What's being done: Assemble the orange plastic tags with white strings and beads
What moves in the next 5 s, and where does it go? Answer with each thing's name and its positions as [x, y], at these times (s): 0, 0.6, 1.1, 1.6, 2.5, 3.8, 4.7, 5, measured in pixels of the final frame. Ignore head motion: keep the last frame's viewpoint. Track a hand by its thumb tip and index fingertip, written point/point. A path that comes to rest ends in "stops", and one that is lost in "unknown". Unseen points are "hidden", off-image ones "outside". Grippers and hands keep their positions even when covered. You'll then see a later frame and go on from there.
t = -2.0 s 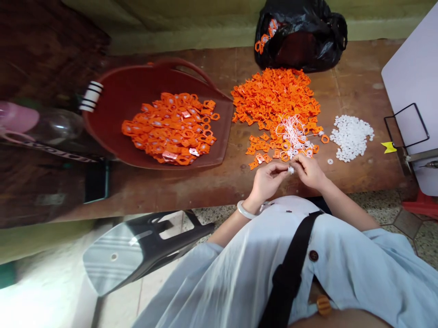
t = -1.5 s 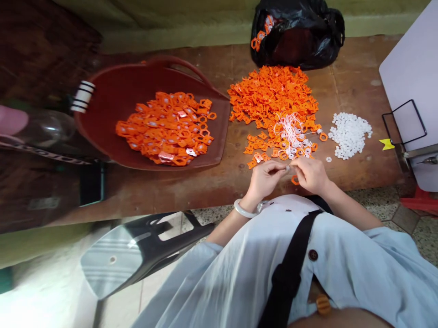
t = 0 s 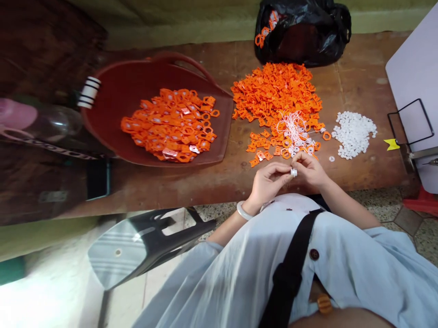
white spool with string and orange ring: [294, 172] [290, 167] [289, 170] [289, 170] [291, 181] [293, 156] [292, 162] [290, 163]
left hand: [294, 175]/[291, 173] [287, 165]/[287, 164] [289, 167]/[286, 161] [288, 163]/[284, 169] [287, 177]/[281, 170] [288, 163]/[285, 151] [285, 165]/[288, 158] [285, 165]/[289, 159]
right hand: [291, 164]/[294, 168] [289, 163]/[291, 167] [286, 165]/[293, 171] [286, 174]/[291, 173] [289, 184]/[283, 179] [293, 155]/[292, 153] [292, 167]/[290, 158] [291, 168]/[288, 159]

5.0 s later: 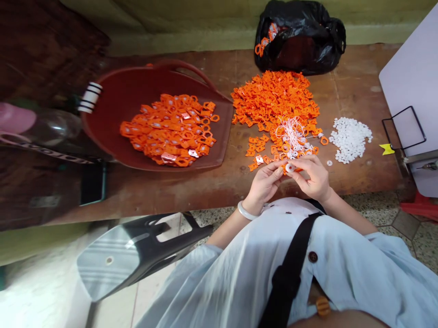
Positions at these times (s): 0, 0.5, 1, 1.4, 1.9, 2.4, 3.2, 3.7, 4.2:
orange plastic tag piece: [285, 169] [286, 171] [282, 172] [286, 177] [294, 173] [285, 173] [280, 168] [285, 169] [286, 166]
left hand: [284, 170]/[288, 163] [284, 172]/[287, 164] [281, 173]/[285, 165] [286, 179]/[288, 170] [294, 177]/[293, 173] [287, 176]/[285, 173] [282, 172]/[281, 170] [286, 173]/[283, 170] [285, 169]/[283, 168]
right hand: [290, 172]/[287, 163] [294, 173]/[291, 163] [290, 174]/[283, 169] [289, 179]/[292, 178] [298, 170]/[300, 173] [315, 155]/[315, 154] [333, 146]/[331, 145] [333, 146]/[329, 148] [305, 155]/[303, 155]

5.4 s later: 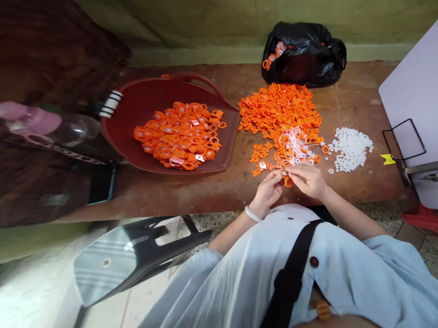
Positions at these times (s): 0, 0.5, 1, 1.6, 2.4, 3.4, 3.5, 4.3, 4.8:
white spool with string and orange ring: [286, 176] [278, 181] [280, 178] [285, 169] [285, 174] [293, 169] [295, 171] [294, 173] [294, 179]
orange plastic tag piece: [283, 173] [273, 179] [275, 175] [280, 165] [281, 170] [287, 169] [288, 172] [288, 174] [287, 180]
orange plastic tag piece: hidden hidden [271, 142] [293, 159] [287, 166] [290, 169] [292, 171] [292, 173] [291, 179]
left hand: [283, 173]/[281, 175] [273, 180]/[273, 181] [275, 176]/[274, 176] [281, 164]/[278, 166] [284, 167]/[277, 172] [292, 174]/[289, 164] [295, 177]/[290, 167] [293, 180]/[292, 171] [291, 184]/[291, 175]
right hand: [292, 171]/[284, 169] [269, 144]/[268, 142] [274, 142]/[274, 143] [296, 166]/[294, 163] [291, 172]/[286, 168] [293, 178]/[294, 160] [294, 180]/[293, 162] [294, 181]/[291, 170] [294, 184]/[292, 176]

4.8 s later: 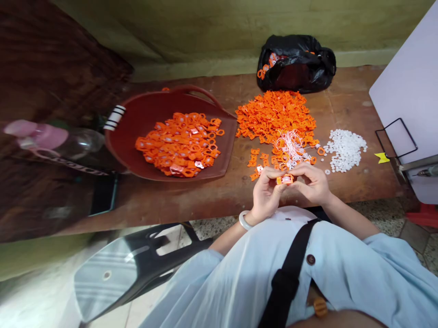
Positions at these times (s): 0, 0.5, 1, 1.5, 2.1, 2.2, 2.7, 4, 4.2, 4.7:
white spool with string and orange ring: [287, 179] [284, 170] [285, 173] [284, 173] [286, 170] [286, 170] [288, 171] [292, 172] [292, 174] [290, 180]
orange plastic tag piece: [281, 180] [282, 166] [283, 168] [282, 169] [284, 167] [284, 167] [286, 169] [288, 172] [287, 175] [285, 182]
orange plastic tag piece: [285, 179] [284, 165] [286, 167] [283, 168] [286, 165] [286, 165] [288, 166] [290, 171] [290, 174] [288, 181]
left hand: [285, 184]/[285, 176] [282, 166]/[282, 162] [282, 171]/[282, 168] [281, 174]/[279, 166] [290, 175]/[283, 163] [290, 175]/[283, 163] [291, 175]/[284, 160] [291, 177]/[288, 167] [289, 182]/[288, 171] [290, 185]/[288, 179]
right hand: [287, 185]/[286, 177] [284, 164]/[286, 163] [287, 162]/[294, 170] [288, 177]/[283, 172] [290, 171]/[286, 168] [290, 171]/[287, 168] [291, 167]/[289, 165] [292, 177]/[290, 170] [293, 180]/[290, 172] [291, 185]/[289, 181]

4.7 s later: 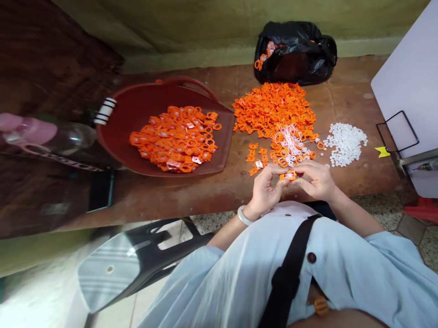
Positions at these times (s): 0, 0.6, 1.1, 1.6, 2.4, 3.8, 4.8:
white spool with string and orange ring: [289, 175] [289, 171] [287, 166] [285, 164] [270, 179] [288, 171] [288, 174]
orange plastic tag piece: [284, 177] [287, 167] [283, 163] [282, 163] [271, 175] [285, 171] [286, 173]
orange plastic tag piece: [287, 176] [289, 166] [286, 162] [284, 162] [273, 175] [287, 171] [288, 173]
left hand: [289, 179]/[287, 173] [285, 166]/[284, 167] [286, 166]/[281, 163] [276, 161]/[271, 159] [271, 171]/[268, 173] [281, 169]/[278, 166] [286, 171]/[283, 171]
right hand: [290, 180]/[288, 175] [293, 163]/[293, 166] [286, 171]/[285, 159] [293, 164]/[297, 164] [326, 157]/[327, 154] [290, 176]/[297, 181] [287, 179]/[284, 165]

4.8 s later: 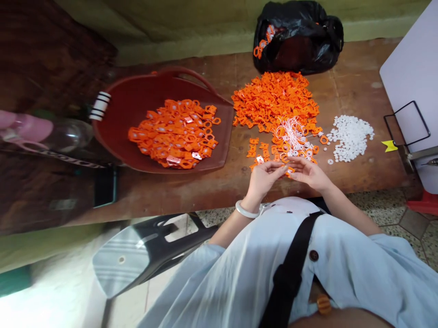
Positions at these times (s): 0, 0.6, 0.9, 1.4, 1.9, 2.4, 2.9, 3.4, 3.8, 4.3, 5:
white spool with string and orange ring: [290, 170] [268, 168] hidden hidden hidden hidden hidden hidden hidden hidden hidden
orange plastic tag piece: [288, 169] [264, 166] hidden hidden hidden hidden hidden hidden hidden hidden hidden
orange plastic tag piece: [290, 169] [265, 166] hidden hidden hidden hidden hidden hidden hidden hidden hidden
white spool with string and orange ring: [322, 138] [322, 138] [322, 138] [321, 134] [296, 161] [285, 163] [265, 157] [289, 169] [288, 168] [288, 167] [278, 160]
left hand: [288, 167]/[285, 167] [258, 159]/[254, 158] [208, 149]/[209, 153] [255, 158]/[252, 156] [293, 159]/[291, 155] [281, 163]/[284, 158] [263, 156]/[263, 152] [283, 168]/[287, 163] [283, 165]/[286, 162] [284, 166]/[287, 161] [277, 159]/[274, 155]
right hand: [290, 176]/[286, 161] [296, 178]/[291, 165] [313, 158]/[312, 154] [318, 136]/[319, 134] [294, 164]/[292, 162] [295, 169]/[286, 158] [308, 178]/[302, 174] [285, 173]/[280, 157] [288, 169]/[283, 159] [287, 168]/[285, 157] [287, 177]/[283, 161]

